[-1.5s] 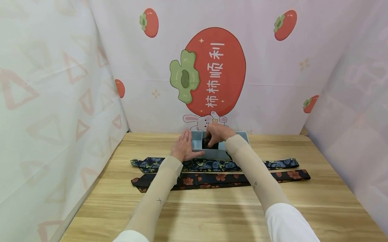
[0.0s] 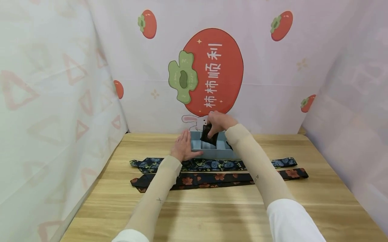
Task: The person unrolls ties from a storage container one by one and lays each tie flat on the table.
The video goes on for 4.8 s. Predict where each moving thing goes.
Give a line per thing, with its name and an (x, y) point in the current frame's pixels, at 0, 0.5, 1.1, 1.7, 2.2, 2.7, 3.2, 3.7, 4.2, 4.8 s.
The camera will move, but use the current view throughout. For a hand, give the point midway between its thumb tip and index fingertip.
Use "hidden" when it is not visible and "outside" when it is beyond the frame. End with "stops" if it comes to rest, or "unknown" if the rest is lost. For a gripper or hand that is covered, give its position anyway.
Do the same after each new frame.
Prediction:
dark brown tie with blue flowers: (209, 134) (227, 134) (235, 164) (232, 196) (230, 197) (228, 198) (227, 198) (230, 198) (234, 198) (236, 199)
right hand: (209, 135) (226, 131) (233, 161) (231, 191) (231, 196) (239, 196) (240, 196) (242, 195) (249, 194) (246, 186)

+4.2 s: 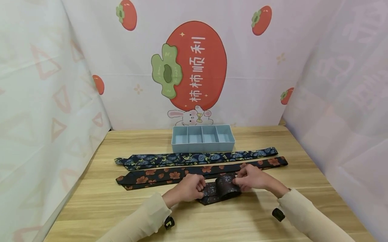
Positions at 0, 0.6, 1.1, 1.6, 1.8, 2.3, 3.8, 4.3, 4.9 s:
dark brown tie with blue flowers: (221, 189) (223, 190) (219, 192) (219, 191) (221, 190) (225, 189) (229, 189) (219, 191) (218, 190)
left hand: (205, 193) (205, 194) (205, 194) (205, 194) (205, 194) (205, 194) (202, 196) (194, 198) (193, 198)
right hand: (235, 184) (231, 177) (218, 184) (223, 185) (226, 183) (238, 181) (247, 177) (232, 183) (232, 184)

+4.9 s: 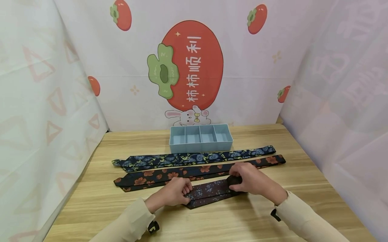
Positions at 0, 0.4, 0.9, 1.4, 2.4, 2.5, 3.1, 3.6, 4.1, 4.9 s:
dark brown tie with blue flowers: (216, 190) (217, 190) (219, 190) (217, 191) (216, 191) (215, 191) (212, 192) (211, 193) (210, 193) (208, 193)
left hand: (192, 198) (192, 198) (191, 198) (186, 199) (182, 199) (182, 199) (177, 200) (173, 201) (173, 201) (167, 202)
right hand: (230, 184) (234, 183) (240, 181) (246, 181) (243, 178) (239, 180) (240, 181) (245, 181) (238, 180) (244, 180)

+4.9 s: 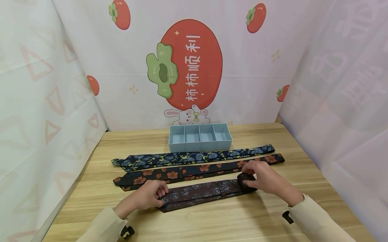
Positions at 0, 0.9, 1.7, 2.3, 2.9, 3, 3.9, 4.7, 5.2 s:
left hand: (166, 201) (161, 201) (159, 201) (154, 203) (154, 203) (154, 203) (152, 203) (148, 204) (149, 204)
right hand: (243, 179) (246, 178) (242, 180) (252, 181) (249, 178) (246, 178) (252, 178) (261, 177) (251, 178)

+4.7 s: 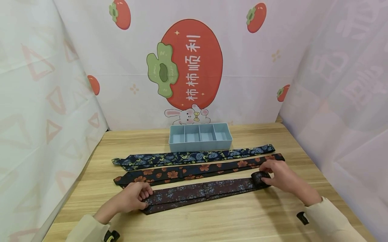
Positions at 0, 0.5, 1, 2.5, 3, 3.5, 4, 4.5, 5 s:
left hand: (149, 203) (149, 203) (149, 203) (140, 204) (138, 205) (134, 206) (129, 207) stops
right hand: (261, 177) (251, 178) (253, 178) (268, 176) (259, 177) (264, 177) (274, 175) (270, 173) (267, 176)

